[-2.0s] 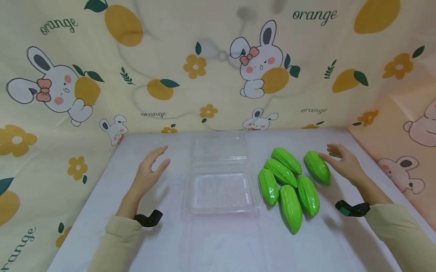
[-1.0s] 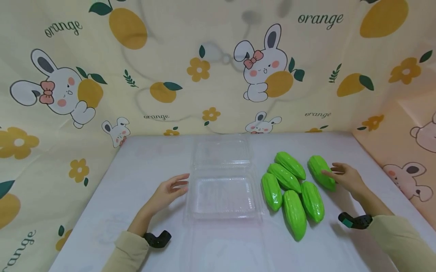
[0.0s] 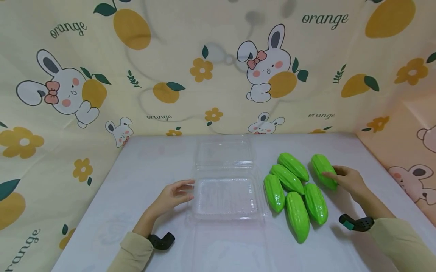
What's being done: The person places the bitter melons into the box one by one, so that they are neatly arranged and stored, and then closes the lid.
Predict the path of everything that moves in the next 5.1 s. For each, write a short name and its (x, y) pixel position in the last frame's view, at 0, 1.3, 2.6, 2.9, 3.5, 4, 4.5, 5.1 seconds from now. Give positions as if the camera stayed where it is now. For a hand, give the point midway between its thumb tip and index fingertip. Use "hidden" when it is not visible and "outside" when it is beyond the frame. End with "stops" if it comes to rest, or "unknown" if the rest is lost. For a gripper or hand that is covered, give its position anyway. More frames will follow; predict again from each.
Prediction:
green bitter melon: (324, 172) (311, 169) (292, 174) (287, 176) (274, 181) (264, 183) (253, 184) (241, 187)
right hand: (331, 168) (318, 166) (301, 169) (295, 173) (283, 177) (273, 179) (262, 180) (250, 182)

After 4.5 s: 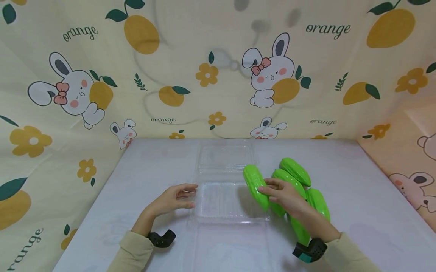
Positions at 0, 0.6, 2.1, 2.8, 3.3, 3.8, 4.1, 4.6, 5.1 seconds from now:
green bitter melon: (256, 187) (244, 190) (222, 193) (210, 195) stops
right hand: (265, 184) (253, 186) (229, 190) (217, 193) (217, 197) (224, 194) (231, 193) (243, 193) (253, 194)

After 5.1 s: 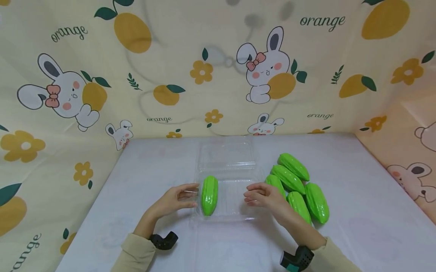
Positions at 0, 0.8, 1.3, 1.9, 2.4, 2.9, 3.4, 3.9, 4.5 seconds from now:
right hand: (251, 191) (275, 184) (292, 177) (303, 177) (317, 178) (322, 182) (324, 185) (321, 190) (318, 190)

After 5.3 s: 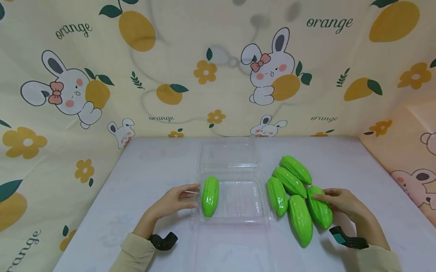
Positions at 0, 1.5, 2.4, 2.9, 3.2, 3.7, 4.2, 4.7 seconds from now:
green bitter melon: (320, 207) (323, 203) (322, 200) (314, 200) (309, 201) (299, 200) (290, 197) (279, 196)
right hand: (322, 194) (329, 190) (324, 187) (317, 186) (312, 187) (304, 185) (295, 183) (286, 182)

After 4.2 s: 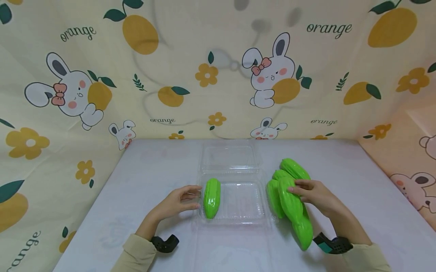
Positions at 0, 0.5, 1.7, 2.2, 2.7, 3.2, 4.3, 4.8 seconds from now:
green bitter melon: (290, 199) (280, 198) (263, 197) (257, 197) (251, 197) (245, 197) (237, 199) (237, 199)
right hand: (295, 185) (286, 184) (267, 182) (261, 182) (255, 182) (249, 183) (242, 185) (242, 188)

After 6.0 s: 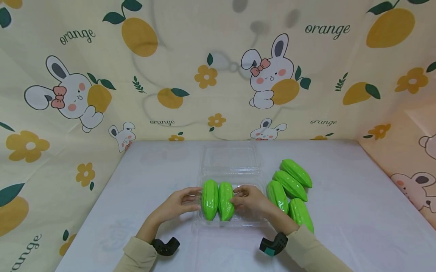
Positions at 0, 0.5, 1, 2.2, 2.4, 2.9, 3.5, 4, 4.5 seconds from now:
right hand: (236, 197) (239, 198) (243, 198) (249, 200) (250, 201) (257, 202) (267, 200) (277, 201) (285, 201)

